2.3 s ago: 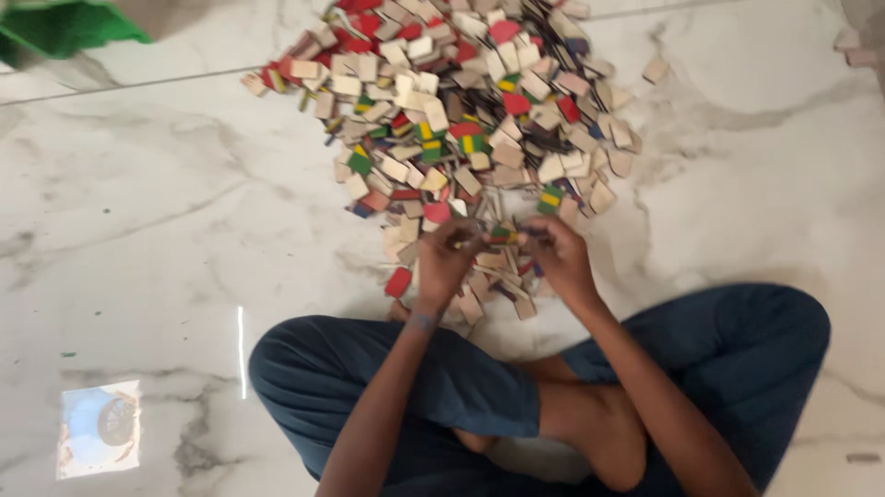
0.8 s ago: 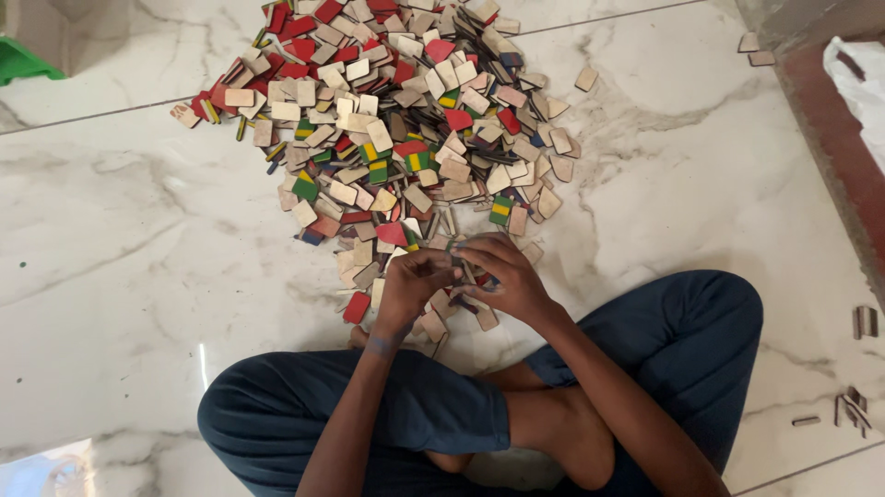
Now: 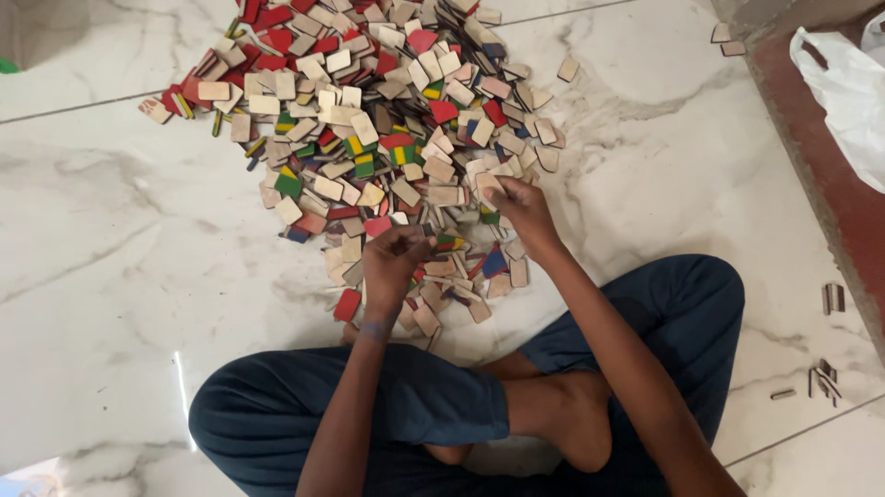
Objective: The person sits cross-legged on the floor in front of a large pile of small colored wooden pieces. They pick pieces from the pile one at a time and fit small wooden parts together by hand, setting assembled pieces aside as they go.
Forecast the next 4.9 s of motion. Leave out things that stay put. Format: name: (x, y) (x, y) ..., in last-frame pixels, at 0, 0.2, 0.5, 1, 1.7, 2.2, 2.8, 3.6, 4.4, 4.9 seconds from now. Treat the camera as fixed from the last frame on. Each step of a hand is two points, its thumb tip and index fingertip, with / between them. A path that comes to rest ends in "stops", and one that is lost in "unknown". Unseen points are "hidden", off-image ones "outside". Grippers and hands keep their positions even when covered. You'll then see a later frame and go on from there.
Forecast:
stack of dark wooden strips: (420, 233) (410, 235) (388, 224) (388, 222) (409, 231) (429, 238) (429, 240) (188, 225) (199, 208) (198, 203)
left hand: (429, 242)/(426, 233) (421, 241)/(416, 233) (396, 231)/(389, 224) (396, 231)/(388, 222) (416, 239)/(411, 233) (431, 250)/(426, 238) (425, 251)/(420, 238) (182, 230)/(173, 227) (194, 212)/(186, 211) (192, 205)/(185, 206)
right hand: (480, 186)/(476, 181) (474, 191)/(466, 186) (515, 199)/(513, 170) (490, 241)/(494, 223) (458, 247)/(454, 243) (446, 258)/(450, 248) (440, 264)/(445, 254) (384, 209)/(381, 188) (411, 105)/(405, 91) (398, 137)/(398, 113)

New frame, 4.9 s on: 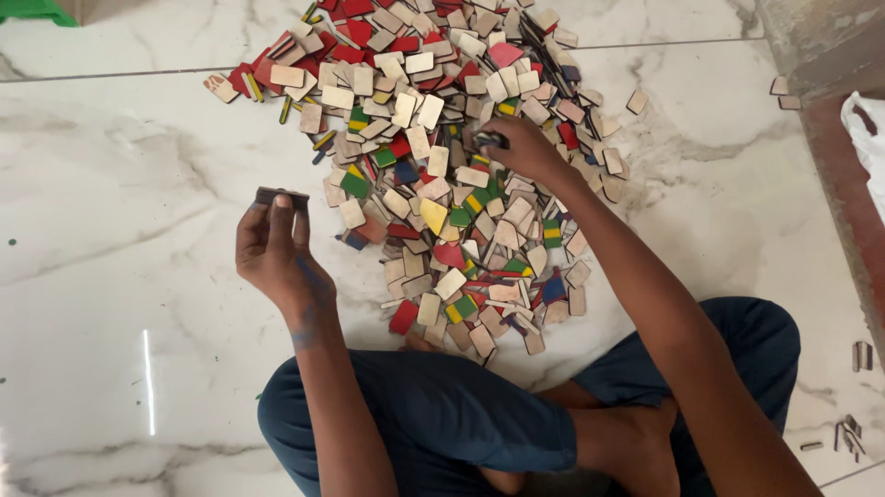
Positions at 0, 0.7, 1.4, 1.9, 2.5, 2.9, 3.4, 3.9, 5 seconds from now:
stack of dark wooden strips: (282, 199) (283, 201) (296, 215) (337, 212) (450, 241) (500, 272) stops
blue wooden tile: (553, 287) (553, 287) (572, 242) hidden hidden hidden hidden hidden hidden
left hand: (277, 201)/(269, 201) (280, 207)/(270, 208) (291, 218)/(280, 221) (335, 215)/(326, 217) (453, 253)/(445, 245) (501, 286)/(501, 269) (495, 282)/(489, 267) (498, 283)/(494, 263) (500, 280)/(493, 259)
right hand: (472, 148)/(474, 125) (522, 307)/(540, 242) (545, 250)/(559, 210) (507, 313)/(513, 295) (523, 277)/(519, 272) (519, 285)/(513, 274) (512, 295)/(523, 283) stops

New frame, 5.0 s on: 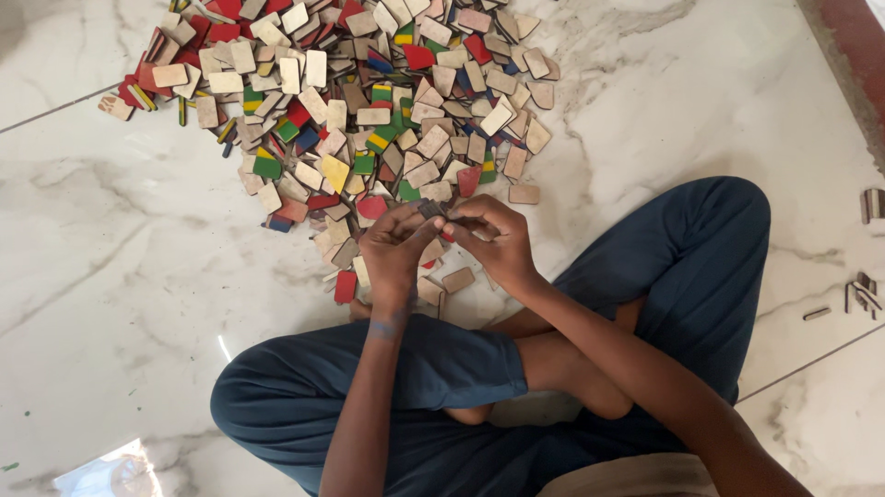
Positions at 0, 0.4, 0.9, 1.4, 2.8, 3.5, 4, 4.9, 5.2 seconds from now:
stack of dark wooden strips: (431, 210) (383, 198) (415, 206) (390, 197) (455, 219) (398, 220) (410, 223) (401, 220) (270, 211)
left hand: (436, 223)/(426, 202) (392, 209)/(381, 193) (425, 217)/(415, 200) (397, 208)/(386, 193) (458, 232)/(454, 214) (399, 232)/(395, 207) (421, 240)/(403, 233) (401, 224)/(390, 215) (273, 214)/(261, 212)
right hand: (450, 233)/(455, 218) (505, 244)/(492, 231) (492, 231)/(488, 219) (523, 218)/(520, 205) (484, 232)/(484, 219) (504, 231)/(494, 222) (504, 227)/(493, 212) (485, 235)/(475, 220) (476, 244)/(465, 230)

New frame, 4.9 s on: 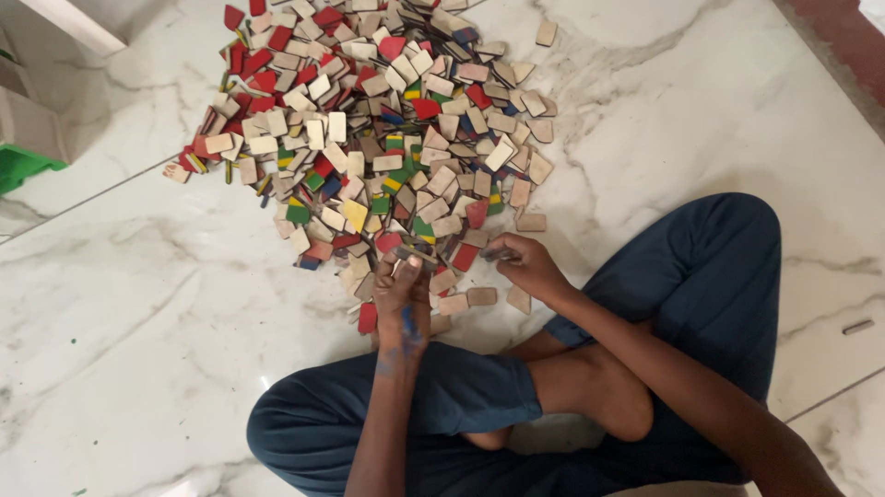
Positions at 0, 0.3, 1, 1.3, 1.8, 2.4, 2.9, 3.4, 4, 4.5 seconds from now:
stack of dark wooden strips: (415, 255) (295, 254) (352, 235) (408, 239) (425, 245) (424, 243) (363, 239) (355, 240) (384, 242) (416, 244)
thin pale wooden strip: hidden hidden (457, 229) (455, 229) (453, 246) (452, 250) (518, 259) stops
thin dark-edged wooden strip: hidden hidden hidden hidden hidden hidden hidden (416, 263) (440, 236) (438, 246)
left hand: (414, 260)/(404, 252) (298, 257)/(288, 256) (358, 237)/(346, 248) (416, 253)/(400, 242) (432, 256)/(416, 245) (431, 251)/(414, 243) (363, 242)/(359, 241) (353, 247)/(348, 244) (383, 251)/(372, 245) (415, 254)/(398, 246)
right hand: (499, 266)/(489, 252) (489, 275)/(478, 262) (464, 239)/(455, 228) (466, 244)/(460, 232) (449, 258)/(450, 244) (447, 260)/(448, 247) (427, 277)/(408, 271) (418, 268)/(408, 263) (441, 235)/(433, 230) (429, 256)/(428, 238)

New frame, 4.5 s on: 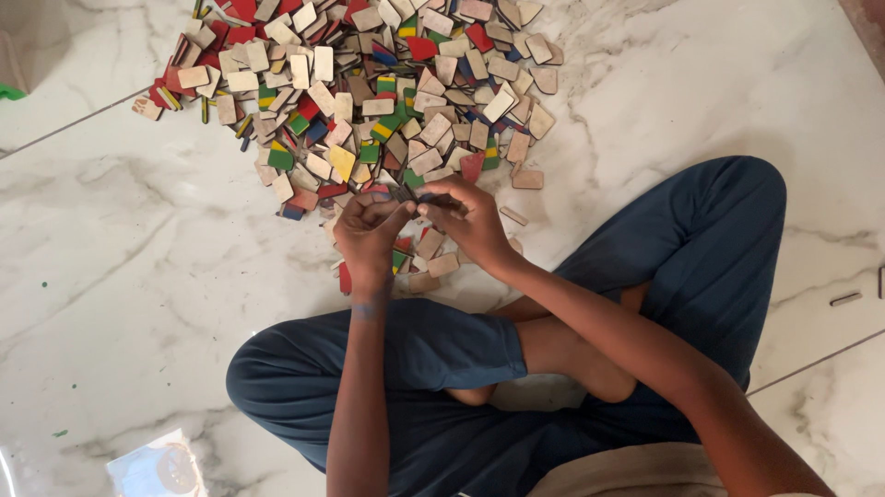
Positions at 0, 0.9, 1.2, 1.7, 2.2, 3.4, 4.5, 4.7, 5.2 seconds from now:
stack of dark wooden strips: (407, 196) (432, 208) (682, 200) (796, 271) outside hidden hidden hidden hidden
left hand: (406, 207)/(388, 199) (404, 217)/(403, 209) (375, 218)/(374, 211) (618, 343)/(627, 305) (638, 309)/(641, 304) (365, 292)/(337, 273) (273, 193)/(276, 180) (268, 194)/(276, 188) (176, 215)/(161, 208)
right hand: (420, 210)/(419, 190) (429, 225)/(435, 193) (675, 225)/(703, 202) (775, 273)/(803, 264) (813, 271)/outside (441, 264)/(423, 231) (385, 228)/(368, 196) (398, 235)/(388, 218) (403, 245)/(379, 221)

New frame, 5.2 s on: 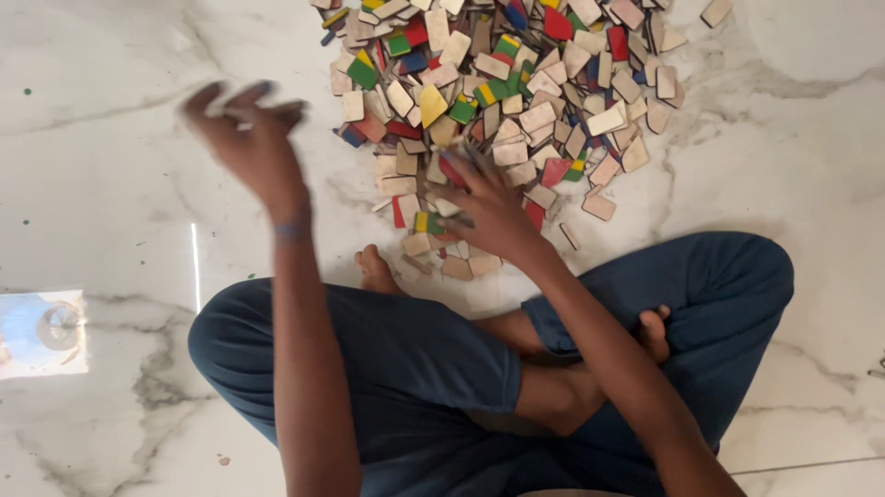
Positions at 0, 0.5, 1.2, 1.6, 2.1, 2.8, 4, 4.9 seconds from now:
thin tan wooden strip: hidden (223, 128) (239, 116) (282, 124) (279, 129) (439, 172) (399, 183) (342, 165)
left hand: (240, 97)/(226, 81) (189, 107)/(178, 100) (198, 98)/(193, 95) (250, 100)/(239, 92) (252, 108)/(245, 98) (404, 156)/(432, 143) (382, 148)/(397, 139) (324, 134)/(341, 133)
right hand: (449, 222)/(437, 189) (477, 211)/(470, 192) (455, 186)/(453, 160) (470, 171)/(469, 162) (460, 177)/(459, 164) (477, 155)/(475, 144) (488, 145)/(485, 140) (449, 177)/(445, 158)

